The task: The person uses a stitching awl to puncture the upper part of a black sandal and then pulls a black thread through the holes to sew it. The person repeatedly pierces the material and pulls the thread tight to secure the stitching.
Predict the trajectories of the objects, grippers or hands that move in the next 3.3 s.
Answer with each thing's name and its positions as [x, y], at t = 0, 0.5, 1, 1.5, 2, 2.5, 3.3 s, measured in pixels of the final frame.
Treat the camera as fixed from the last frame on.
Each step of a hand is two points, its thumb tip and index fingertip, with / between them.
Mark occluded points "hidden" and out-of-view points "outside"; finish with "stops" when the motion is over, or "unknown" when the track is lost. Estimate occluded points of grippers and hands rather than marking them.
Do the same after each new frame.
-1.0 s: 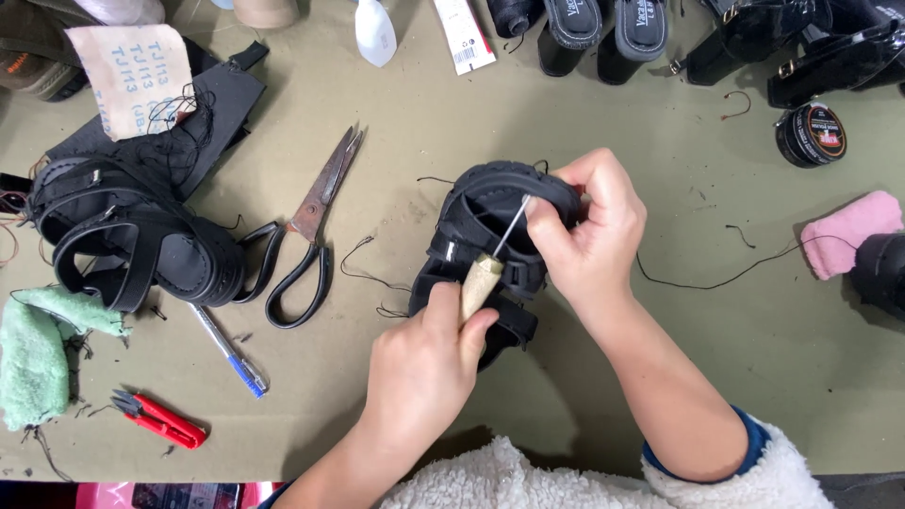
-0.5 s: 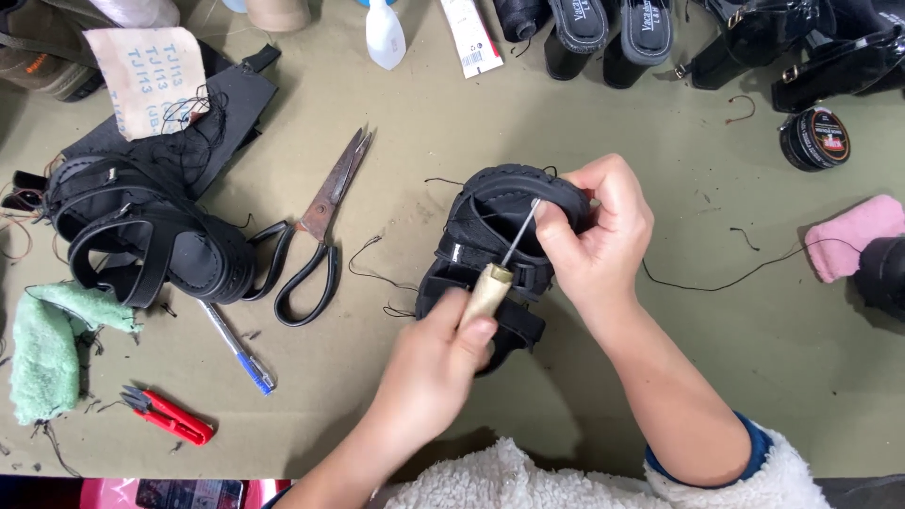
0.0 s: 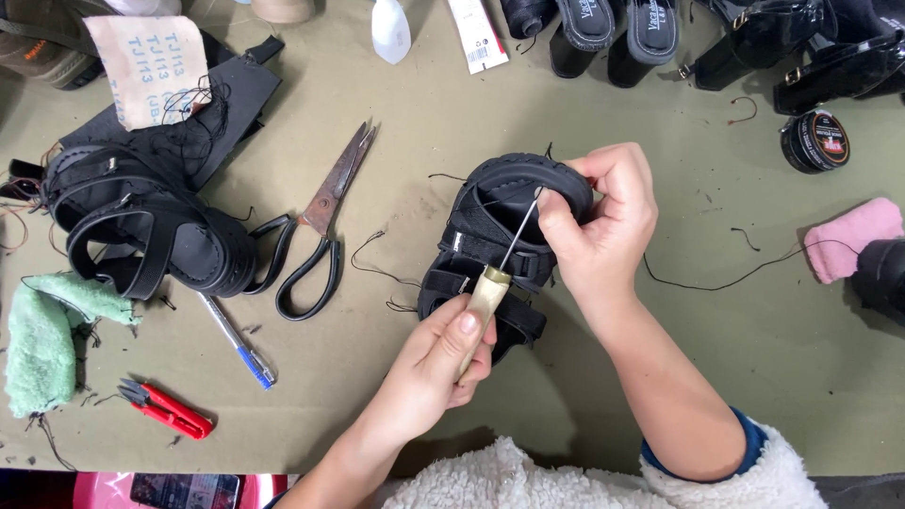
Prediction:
wooden-handled stitching awl: [492, 286] [464, 314] [449, 294] [455, 306] [467, 312] [468, 306] [382, 319]
black strapped sandal: [499, 250] [498, 253] [505, 264] stops
black sewing thread: [549, 156] [525, 208] [510, 210] [508, 217] [530, 229] [533, 232] [493, 230]
left hand: [471, 312]/[487, 345] [449, 345]/[458, 372] [428, 323]/[451, 353] [431, 335]/[450, 370] [444, 338]/[453, 375] [445, 328]/[453, 363] [351, 360]/[398, 365]
right hand: [552, 191]/[568, 189] [554, 193]/[558, 141] [542, 203]/[551, 176] [545, 205]/[553, 180] [545, 212]/[553, 188] [544, 211]/[551, 188] [557, 199]/[564, 177]

